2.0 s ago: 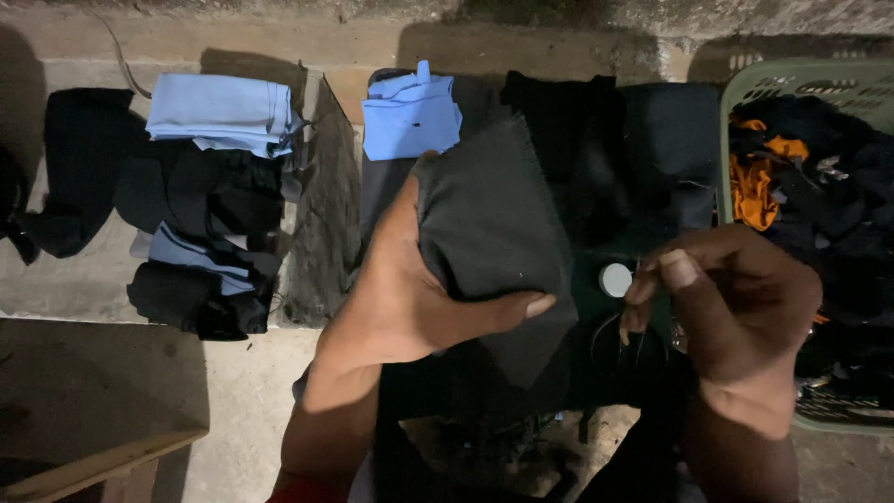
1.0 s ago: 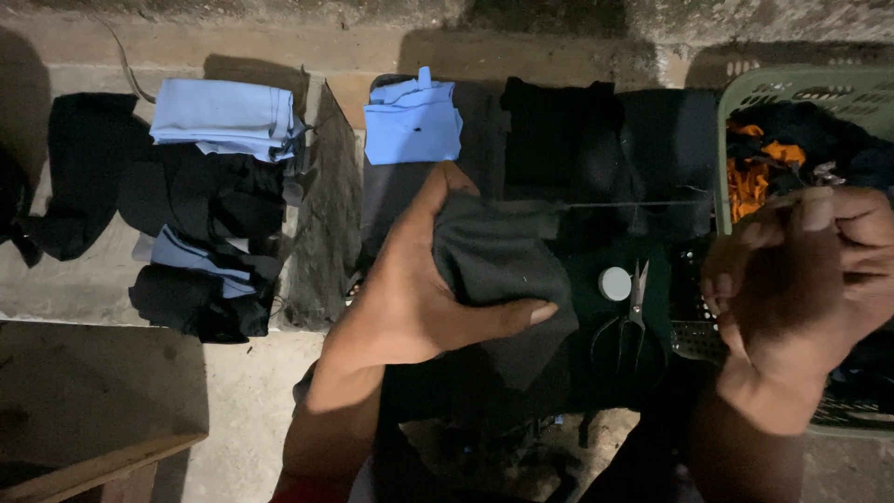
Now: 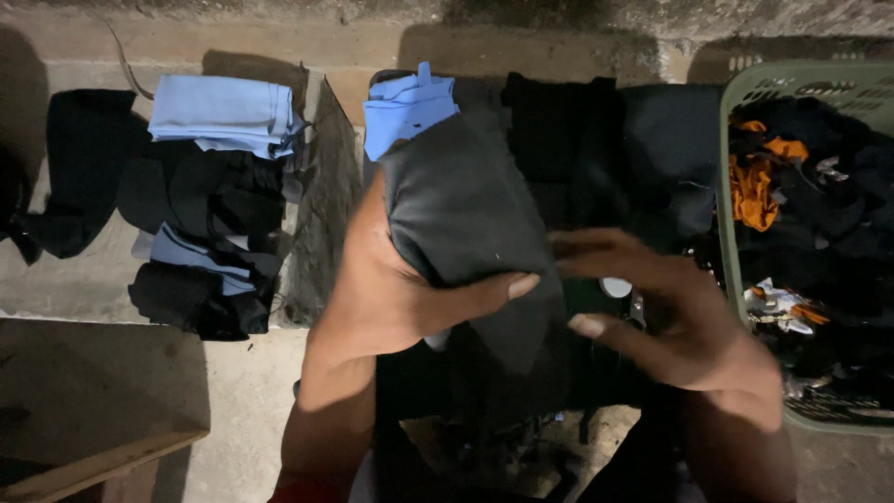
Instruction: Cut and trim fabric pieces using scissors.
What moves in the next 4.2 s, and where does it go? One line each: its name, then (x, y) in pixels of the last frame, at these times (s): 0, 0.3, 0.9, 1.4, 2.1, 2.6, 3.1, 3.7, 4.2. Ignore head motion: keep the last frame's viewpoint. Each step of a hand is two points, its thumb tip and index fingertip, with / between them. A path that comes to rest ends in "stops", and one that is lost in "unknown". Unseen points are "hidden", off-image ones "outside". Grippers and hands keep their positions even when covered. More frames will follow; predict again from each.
dark grey fabric strip with frayed edge: (475, 245) (470, 240) (473, 238) (468, 240) (478, 243) (483, 247) (510, 261) (515, 272) (516, 278)
left hand: (520, 279)/(461, 141) (516, 271)/(463, 148) (517, 266)/(459, 137) (516, 270)/(453, 150) (524, 283)/(471, 162) (528, 286)/(474, 164) (545, 315)/(510, 191) (550, 315)/(514, 213) (549, 318)/(497, 235)
right hand: (574, 326)/(550, 273) (589, 317)/(565, 279) (589, 314)/(569, 299) (595, 306)/(577, 302) (585, 309)/(577, 307) (623, 268)/(607, 285) (587, 298)/(587, 289) (685, 235)/(665, 262) (740, 220)/(720, 268)

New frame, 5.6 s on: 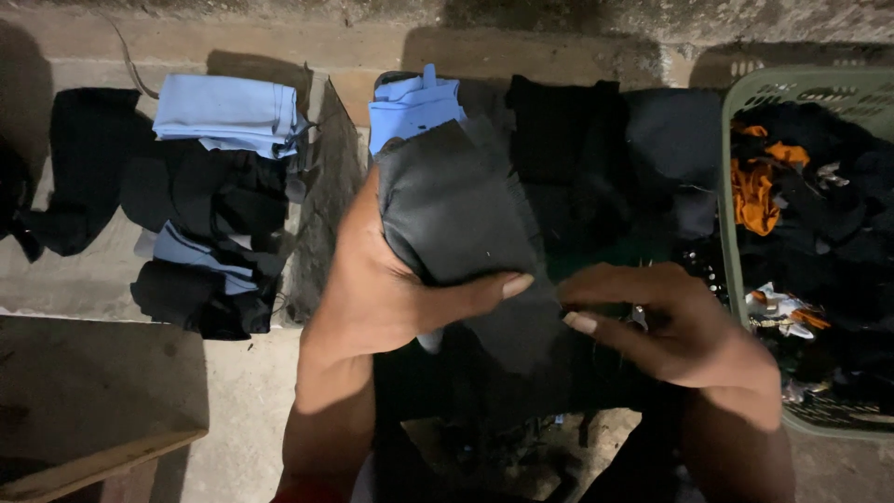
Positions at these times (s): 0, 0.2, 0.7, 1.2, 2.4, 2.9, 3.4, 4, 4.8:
dark grey fabric strip with frayed edge: (469, 245) (471, 243) (469, 242) (461, 238) (499, 253) (505, 257) (505, 236) (490, 236) (490, 243)
left hand: (518, 276)/(460, 135) (518, 278)/(461, 146) (516, 271)/(459, 141) (513, 265)/(456, 143) (544, 299)/(510, 178) (550, 318)/(511, 203) (469, 175)/(435, 236) (458, 165)/(468, 170) (473, 166)/(480, 188)
right hand: (578, 326)/(551, 301) (581, 326)/(561, 309) (599, 320)/(573, 305) (613, 302)/(588, 291) (590, 297)/(583, 288) (651, 257)/(644, 276) (643, 270)/(640, 282) (658, 257)/(651, 268) (735, 223)/(715, 248)

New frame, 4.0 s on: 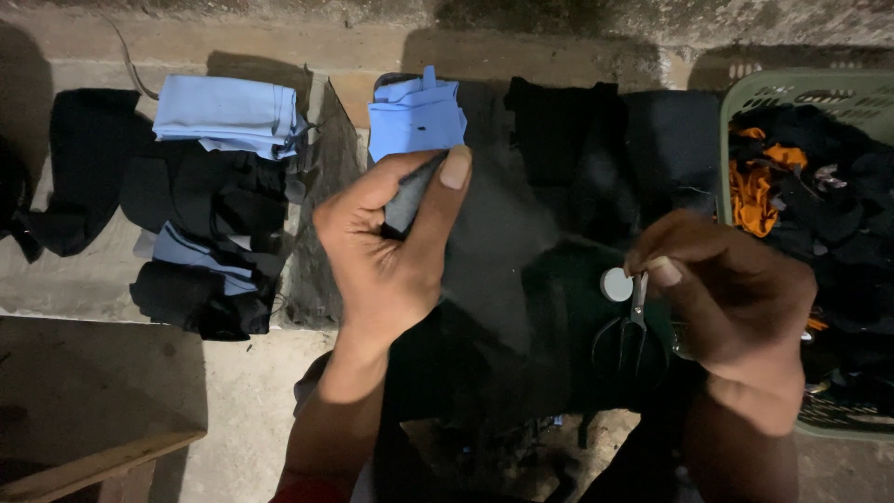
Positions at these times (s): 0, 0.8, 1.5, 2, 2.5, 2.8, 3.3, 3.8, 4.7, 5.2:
dark grey fabric strip with frayed edge: (489, 238) (489, 244) (466, 245) (495, 272) (448, 218) (467, 223) (454, 232) (448, 251) stops
left hand: (458, 167)/(467, 172) (472, 168)/(479, 190) (431, 164)/(441, 171) (476, 211)/(485, 221) (288, 130)/(312, 149) (295, 129)/(320, 162) (308, 124)/(329, 156) (357, 132)/(373, 144) (348, 124)/(367, 135) (345, 124)/(364, 134)
right hand: (655, 259)/(648, 269) (731, 225)/(711, 250) (652, 235)/(678, 181) (515, 333)/(490, 271) (591, 300)/(600, 295) (654, 296)/(657, 262) (613, 328)/(603, 299) (537, 348)/(524, 348) (550, 330)/(524, 327) (553, 332)/(526, 321)

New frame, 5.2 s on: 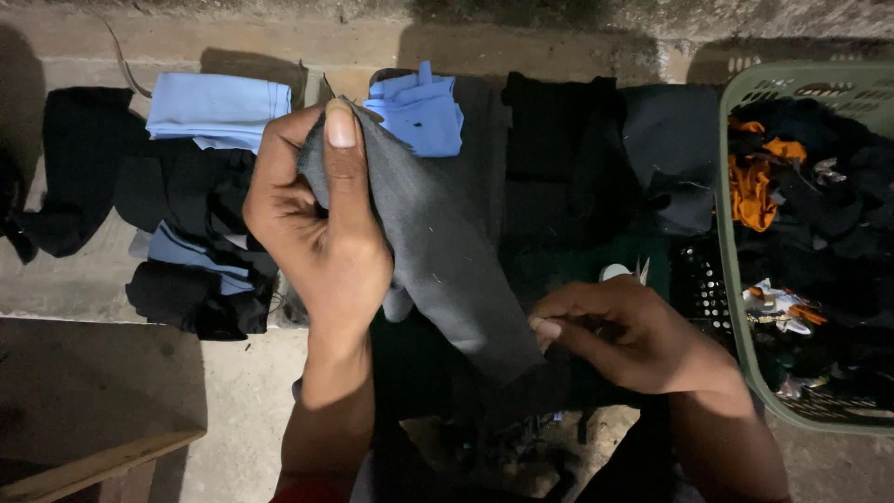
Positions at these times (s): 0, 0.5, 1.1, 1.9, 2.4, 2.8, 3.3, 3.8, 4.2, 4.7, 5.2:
dark grey fabric strip with frayed edge: (439, 251) (436, 254) (441, 251) (427, 230) (420, 218) (440, 219) (489, 261) (404, 235) (427, 237) (433, 227) (469, 294)
left hand: (336, 123)/(356, 134) (330, 120)/(352, 131) (336, 121)/(357, 138) (356, 124)/(365, 126) (364, 124)/(372, 125) (397, 141)/(406, 147) (444, 185)/(454, 193) (263, 131)/(289, 133) (313, 147)/(331, 147) (277, 161)/(309, 168) (265, 262)/(291, 275)
right hand: (550, 331)/(524, 320) (557, 323)/(535, 315) (542, 316)/(529, 317) (671, 243)/(651, 263) (815, 219)/(786, 246) (632, 222)/(647, 173) (491, 342)/(470, 303) (514, 309)/(516, 317) (502, 322)/(481, 289) (549, 282)/(551, 280) (649, 297)/(656, 274)

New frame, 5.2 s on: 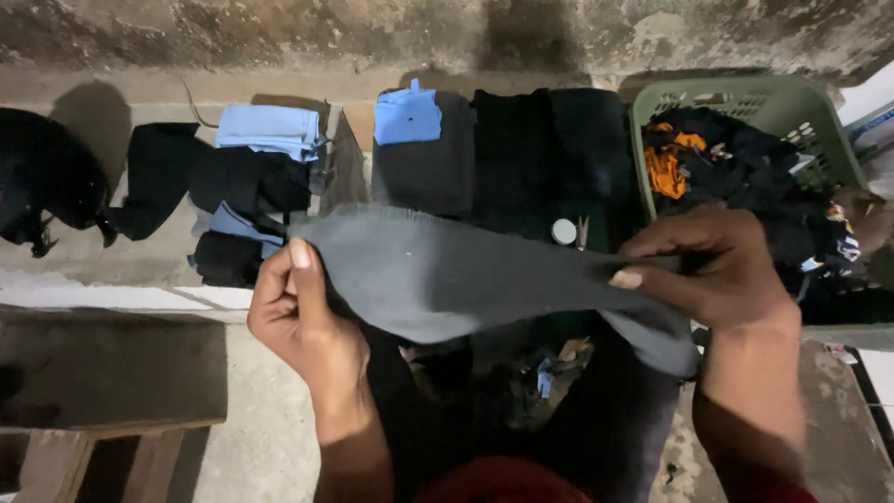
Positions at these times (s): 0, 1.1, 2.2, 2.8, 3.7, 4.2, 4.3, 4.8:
dark grey fabric strip with frayed edge: (468, 277) (473, 318) (563, 338) (546, 354) (486, 325) (483, 315) (481, 321) (532, 332)
left hand: (300, 250)/(319, 262) (297, 289)/(312, 295) (546, 357)/(511, 359) (525, 357)/(456, 344) (433, 311)/(368, 323) (420, 321)/(379, 334) (420, 322)/(375, 339) (492, 431)/(459, 433)
right hand: (620, 278)/(624, 258) (628, 343)/(619, 309) (586, 360)/(565, 303) (582, 354)/(568, 313) (608, 331)/(607, 302) (624, 280)/(620, 257) (619, 268)/(616, 249) (600, 235)/(592, 236)

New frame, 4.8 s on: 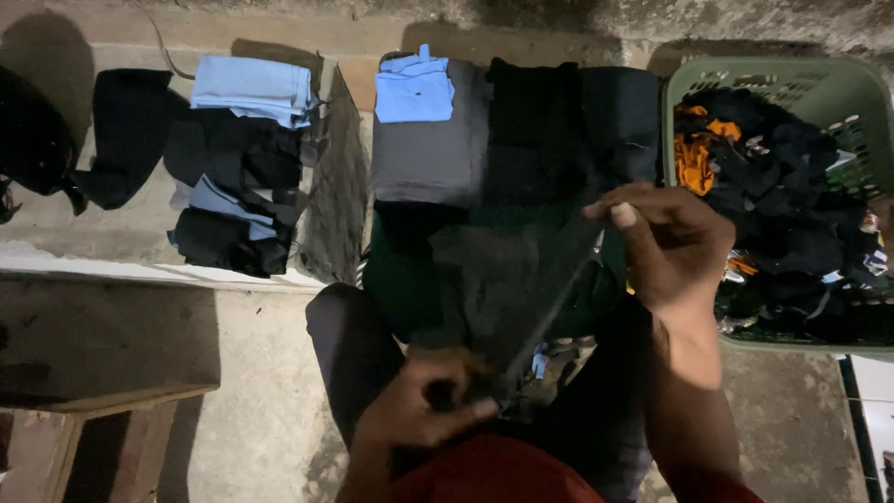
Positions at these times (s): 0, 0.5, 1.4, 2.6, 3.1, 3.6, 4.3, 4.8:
dark grey fabric strip with frayed edge: (538, 307) (515, 311) (526, 304) (502, 324) (504, 322) (506, 321) (502, 326) (498, 320)
left hand: (490, 406)/(457, 407) (525, 346)/(478, 240) (518, 297)/(521, 274) (514, 287)/(472, 324) (512, 289)/(464, 333) (515, 290)/(470, 333) (510, 292)/(494, 311) (504, 290)/(490, 300)
right hand: (617, 208)/(608, 209) (609, 296)/(592, 305) (553, 280)/(552, 274) (568, 310)/(550, 286) (557, 309)/(540, 304) (554, 303)/(541, 299) (553, 293)/(542, 294) (583, 268)/(571, 263)

